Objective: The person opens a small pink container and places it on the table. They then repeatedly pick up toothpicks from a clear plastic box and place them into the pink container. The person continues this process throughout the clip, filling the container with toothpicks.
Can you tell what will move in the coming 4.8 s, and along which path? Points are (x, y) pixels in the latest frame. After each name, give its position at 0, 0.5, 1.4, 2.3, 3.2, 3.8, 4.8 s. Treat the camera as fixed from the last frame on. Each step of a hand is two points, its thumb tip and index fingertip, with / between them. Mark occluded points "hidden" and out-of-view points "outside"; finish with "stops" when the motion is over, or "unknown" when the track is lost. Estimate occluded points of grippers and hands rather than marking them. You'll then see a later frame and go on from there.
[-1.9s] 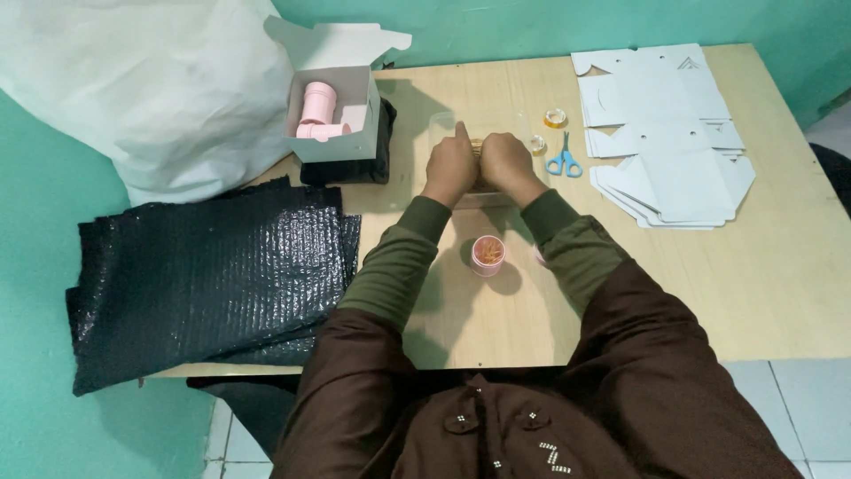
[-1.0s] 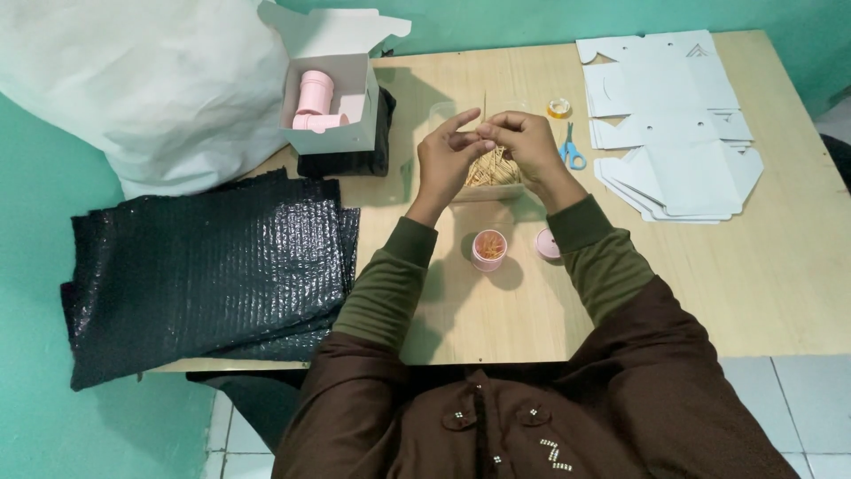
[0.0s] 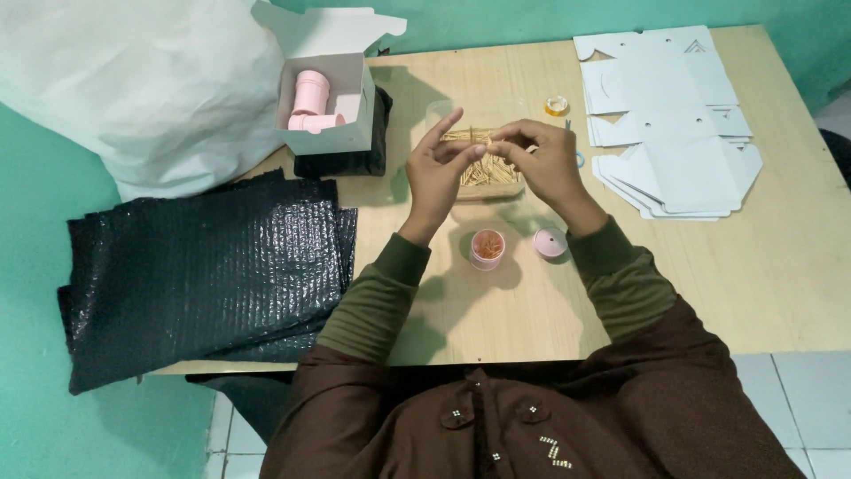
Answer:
small bunch of toothpicks: (484, 146) (486, 239) hidden hidden hidden hidden hidden
small bunch of toothpicks: hidden hidden hidden (472, 135) (487, 215) (483, 242) hidden
left hand: (486, 149)/(459, 108) (497, 243)/(485, 179) (463, 153)/(459, 151) (456, 138)/(451, 120) (495, 209)/(495, 192) (478, 241)/(473, 242) (465, 155)/(462, 128)
right hand: (490, 145)/(493, 133) (489, 233)/(483, 227) (481, 147)/(486, 148) (480, 139)/(480, 136) (498, 224)/(491, 211) (491, 247)/(489, 240) (482, 147)/(483, 147)

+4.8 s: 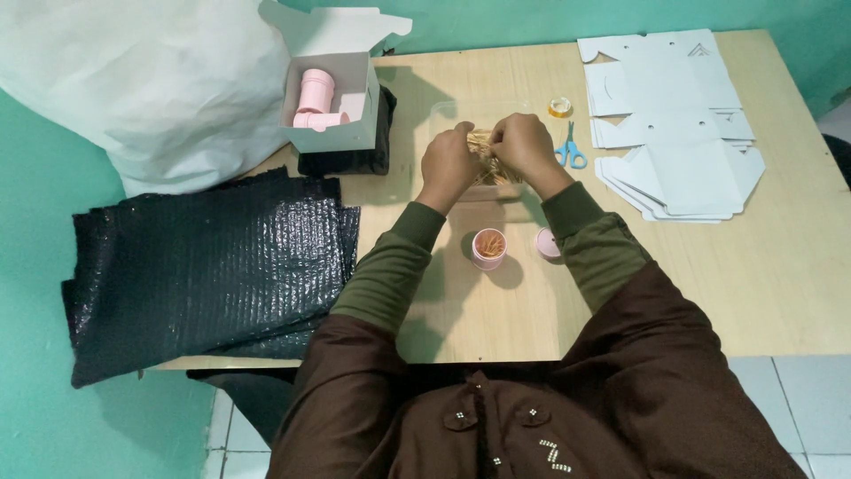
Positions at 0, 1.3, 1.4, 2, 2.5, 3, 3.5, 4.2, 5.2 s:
small bunch of toothpicks: hidden (444, 109) (455, 123) (495, 239) (491, 243) hidden hidden hidden hidden
left hand: (473, 156)/(470, 128) (460, 114)/(452, 100) (467, 132)/(451, 104) (497, 243)/(487, 178) (460, 199)/(470, 177) (466, 161)/(465, 159) (460, 155)/(459, 132) (489, 154)/(477, 131) (490, 156)/(474, 121)
right hand: (491, 148)/(492, 148) (487, 150)/(488, 131) (486, 129)/(483, 111) (492, 221)/(493, 200) (490, 232)/(491, 225) (491, 156)/(496, 159) (488, 157)/(495, 156) (486, 134)/(492, 136) (491, 128)/(486, 124)

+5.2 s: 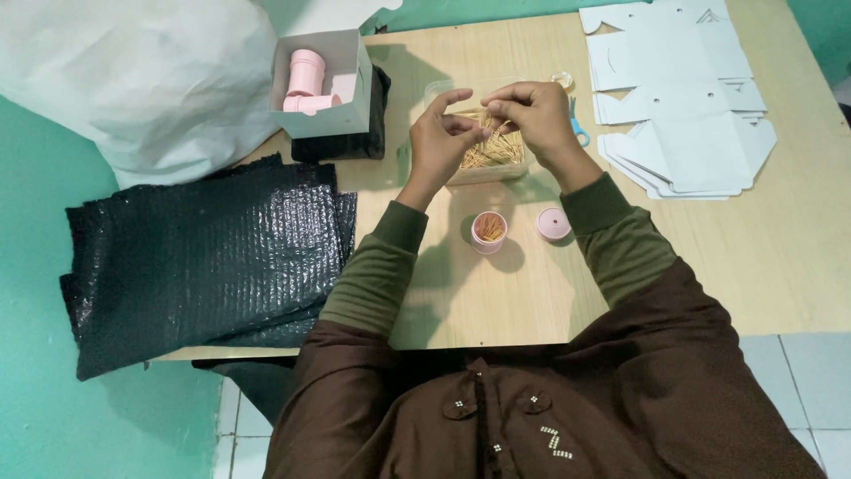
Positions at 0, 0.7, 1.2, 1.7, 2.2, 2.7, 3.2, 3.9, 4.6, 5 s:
small bunch of toothpicks: (485, 122) (489, 202) (485, 226) hidden hidden hidden hidden hidden hidden hidden
small bunch of toothpicks: hidden hidden hidden hidden hidden (478, 110) (483, 119) (482, 227) hidden hidden
left hand: (489, 132)/(472, 96) (500, 205)/(482, 146) (463, 197)/(469, 167) (459, 136)/(464, 127) (466, 145)/(470, 128) (481, 124)/(462, 98) (491, 130)/(469, 103) (481, 238)/(486, 181) (468, 145)/(463, 140) (466, 147)/(464, 134)
right hand: (489, 103)/(484, 99) (490, 191)/(484, 180) (487, 228)/(487, 222) (488, 133)/(494, 130) (489, 131)/(497, 133) (481, 105)/(480, 99) (483, 108)/(484, 98) (489, 227)/(485, 224) (485, 137)/(494, 134) (483, 136)/(490, 142)

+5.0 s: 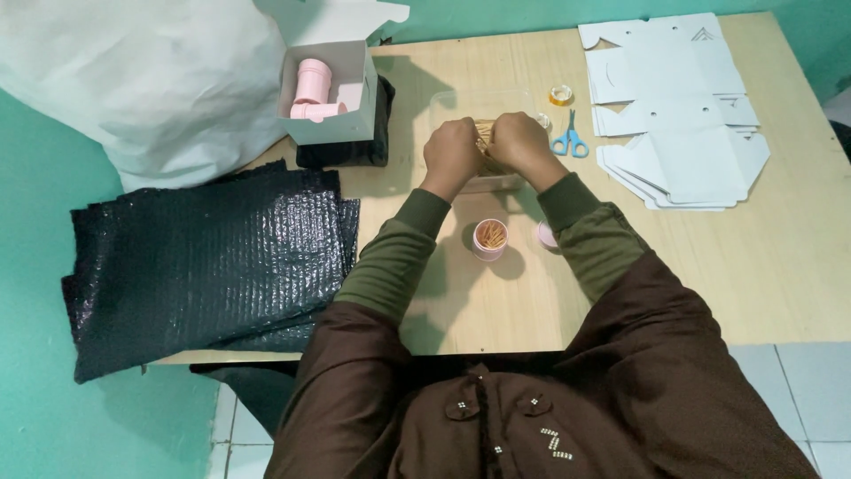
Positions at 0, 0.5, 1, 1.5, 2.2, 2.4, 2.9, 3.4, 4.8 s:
small bunch of toothpicks: hidden (493, 119) (480, 131) (495, 133) (492, 232) (490, 237) hidden hidden hidden
left hand: (473, 156)/(471, 143) (498, 138)/(485, 109) (489, 105)/(485, 99) (488, 147)/(474, 114) (488, 237)/(494, 230) (485, 238)/(489, 234) (472, 147)/(478, 138) (473, 140)/(475, 136) (487, 139)/(472, 101)
right hand: (490, 146)/(496, 152) (490, 116)/(492, 116) (483, 139)/(484, 140) (499, 123)/(500, 121) (496, 238)/(494, 231) (496, 234)/(495, 229) (495, 145)/(493, 145) (498, 137)/(501, 144) (491, 153)/(490, 151)

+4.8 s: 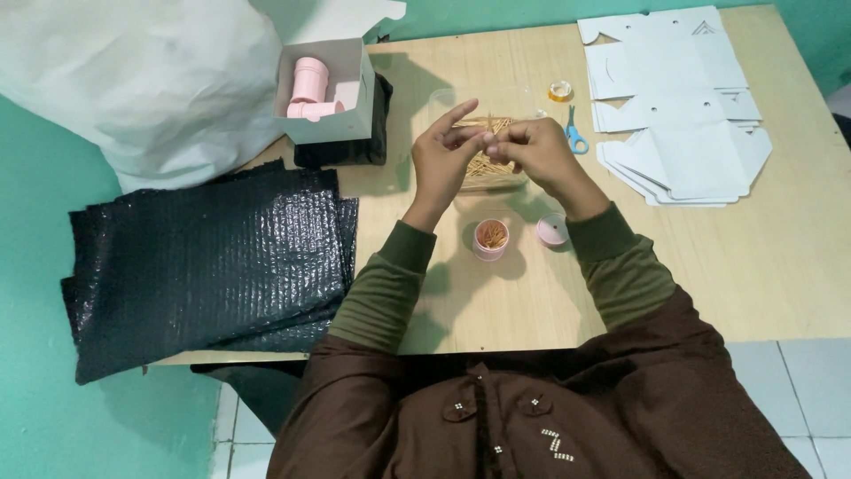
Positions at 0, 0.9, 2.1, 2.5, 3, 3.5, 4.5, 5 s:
small bunch of toothpicks: (491, 133) (493, 235) hidden hidden hidden hidden hidden hidden
small bunch of toothpicks: hidden hidden hidden (481, 126) (479, 136) (471, 140) (482, 140) (496, 149)
left hand: (490, 137)/(474, 98) (494, 239)/(480, 178) (469, 134)/(471, 128) (477, 130)/(467, 111) (475, 131)/(474, 128) (458, 121)/(461, 121) (481, 131)/(479, 125) (499, 148)/(494, 137)
right hand: (494, 151)/(492, 149) (499, 227)/(492, 224) (494, 137)/(496, 147) (483, 135)/(483, 129) (482, 145)/(482, 138) (482, 151)/(480, 146) (480, 127)/(486, 114) (495, 131)/(498, 120)

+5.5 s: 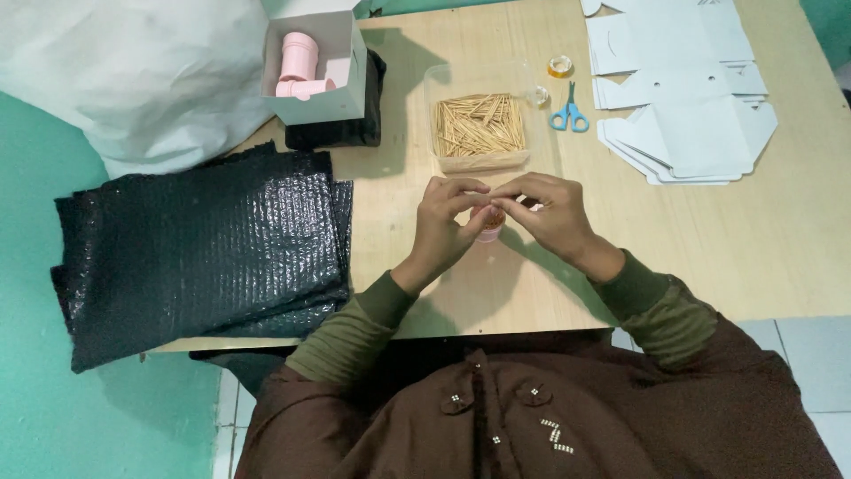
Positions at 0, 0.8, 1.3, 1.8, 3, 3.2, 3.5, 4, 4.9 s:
small bunch of toothpicks: hidden hidden hidden (488, 109) (491, 126) (492, 149) (488, 195) (481, 210) hidden
left hand: (491, 208)/(491, 202) (473, 124)/(475, 116) (471, 118)/(472, 114) (489, 117)/(472, 75) (490, 125)/(477, 76) (494, 150)/(481, 96) (490, 198)/(480, 150) (474, 203)/(470, 160) (468, 123)/(485, 113)
right hand: (496, 200)/(491, 193) (492, 111)/(488, 113) (494, 114)/(493, 121) (486, 103)/(491, 97) (500, 90)/(498, 64) (497, 126)/(489, 113) (492, 184)/(487, 173) (483, 212)/(478, 200) (518, 183)/(531, 183)

